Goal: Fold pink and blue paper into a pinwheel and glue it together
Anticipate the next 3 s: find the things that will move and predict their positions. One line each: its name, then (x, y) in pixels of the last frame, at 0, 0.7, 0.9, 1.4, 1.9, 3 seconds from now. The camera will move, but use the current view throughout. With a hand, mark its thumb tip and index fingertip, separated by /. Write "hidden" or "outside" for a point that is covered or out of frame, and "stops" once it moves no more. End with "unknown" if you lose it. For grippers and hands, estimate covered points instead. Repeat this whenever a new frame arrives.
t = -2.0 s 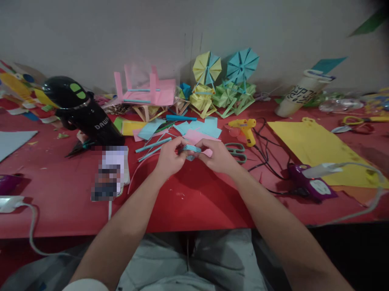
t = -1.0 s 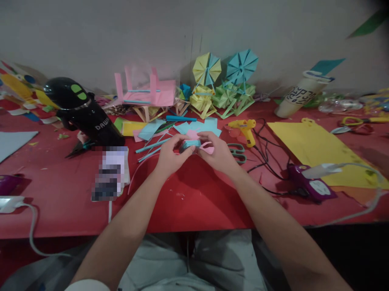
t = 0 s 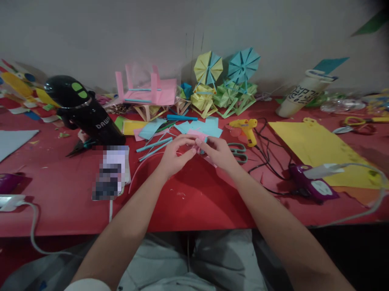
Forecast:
folded pink and blue paper pinwheel: (200, 145) (195, 157) (195, 157) (201, 167) (209, 179) (186, 149)
left hand: (196, 150)/(199, 147) (201, 166)/(203, 140) (196, 163)/(203, 145) (197, 168)/(210, 157) (205, 177)/(221, 169) (197, 156)/(195, 143)
right hand: (196, 140)/(208, 151) (192, 153)/(198, 159) (192, 155)/(195, 160) (204, 147)/(199, 146) (196, 156)/(197, 159) (205, 139)/(210, 143)

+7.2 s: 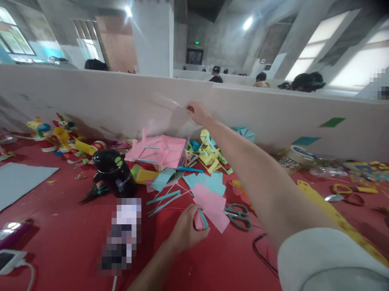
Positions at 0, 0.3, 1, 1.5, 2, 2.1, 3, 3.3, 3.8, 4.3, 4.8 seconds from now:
folded pink and blue paper pinwheel: (201, 220) (198, 216) (189, 210) (190, 211) (196, 220) (197, 220) stops
long translucent glue stick: (176, 103) (225, 120) (244, 209) (258, 211) (259, 218) (263, 222) (360, 250) (352, 235) (353, 230) (342, 225) (355, 223)
left hand: (205, 229)/(204, 209) (202, 226)/(201, 200) (196, 223)/(192, 193) (200, 219)/(192, 193) (206, 218)/(205, 215) (208, 219)/(207, 216) (205, 218)/(207, 213) stops
right hand: (188, 110)/(185, 110) (213, 123)/(218, 126) (237, 210)/(237, 210) (243, 210)/(244, 206) (234, 217)/(232, 212) (223, 222)/(222, 216) (285, 189)/(275, 190) (275, 186)/(270, 190) (265, 187)/(259, 187) (267, 185)/(263, 188) (257, 185)/(259, 188)

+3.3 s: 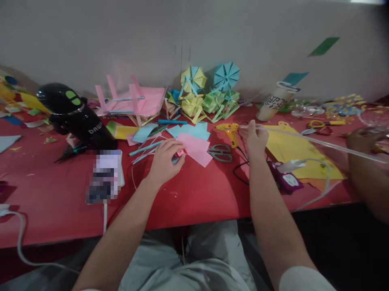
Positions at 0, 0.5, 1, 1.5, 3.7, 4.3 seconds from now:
long translucent glue stick: (313, 141) (315, 139) (307, 136) (318, 130) (296, 97) (294, 93)
right hand: (252, 117)/(248, 126) (244, 121)/(239, 127) (245, 118)/(242, 126) (236, 120)/(238, 126) (231, 119)/(232, 129) (227, 120)/(233, 129)

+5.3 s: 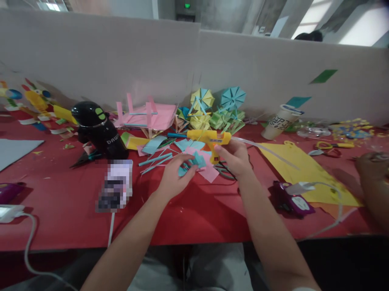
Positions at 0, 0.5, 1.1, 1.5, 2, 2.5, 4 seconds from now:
folded pink and blue paper pinwheel: (191, 164) (177, 167) stops
long translucent glue stick: (267, 150) (250, 160) (295, 164) (296, 159) (296, 151) (296, 142) (293, 160)
yellow hot glue gun: (211, 139) (193, 148) (192, 150) (193, 151) (194, 152) (193, 153) (224, 135)
left hand: (196, 166)/(195, 159) (202, 165)/(202, 164) (204, 166)/(202, 169) (204, 167)/(204, 170) (205, 167)/(205, 171) (204, 168)/(204, 171) (205, 169)/(204, 165)
right hand: (213, 146)/(211, 144) (204, 152)/(196, 152) (210, 151)/(212, 154) (211, 151)/(214, 158) (213, 153)/(215, 158) (214, 151)/(217, 161) (221, 143)/(221, 144)

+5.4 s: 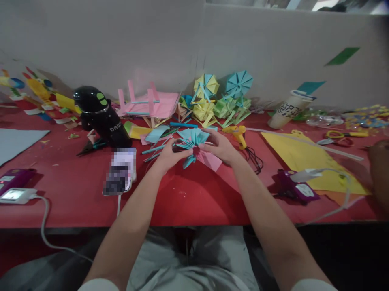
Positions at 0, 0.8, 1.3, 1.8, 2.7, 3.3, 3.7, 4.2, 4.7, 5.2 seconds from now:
folded pink and blue paper pinwheel: (193, 144) (193, 146) (195, 141) (196, 141) (200, 147) (197, 148) (197, 158) (200, 158) (202, 155) (199, 153)
left hand: (193, 151)/(185, 142) (192, 146)/(185, 144) (185, 143)/(179, 142) (182, 142)/(174, 139) (191, 149)/(183, 141) (194, 149)/(192, 141) (191, 150)/(189, 144) (194, 154)/(195, 149) (193, 152)/(193, 149) (193, 160)/(192, 151)
right hand: (198, 147)/(198, 130) (200, 148)/(201, 129) (210, 146)/(209, 129) (212, 150)/(211, 137) (205, 149)/(200, 142) (200, 144)/(193, 144) (204, 157)/(200, 154) (205, 149)/(209, 146) (206, 144)/(208, 144) (202, 151)/(204, 142)

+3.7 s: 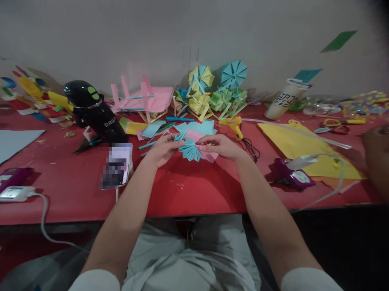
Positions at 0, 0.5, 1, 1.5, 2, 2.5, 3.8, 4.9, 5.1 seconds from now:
folded pink and blue paper pinwheel: (191, 149) (195, 149) (196, 146) (194, 144) (191, 144) (187, 133) (188, 134) (187, 130) (186, 130)
left hand: (186, 142)/(184, 136) (189, 146)/(191, 141) (188, 144)/(189, 141) (189, 152)/(188, 144) (188, 147)/(189, 141) (179, 137)/(170, 131) (180, 140)/(183, 141) (184, 140)/(184, 147) (184, 141)/(186, 146)
right hand: (199, 148)/(196, 146) (200, 140)/(205, 138) (201, 136)/(204, 136) (197, 142)/(199, 134) (199, 138)/(195, 133) (196, 137)/(198, 129) (197, 137)/(196, 138) (188, 140)/(182, 139) (190, 143)/(180, 139)

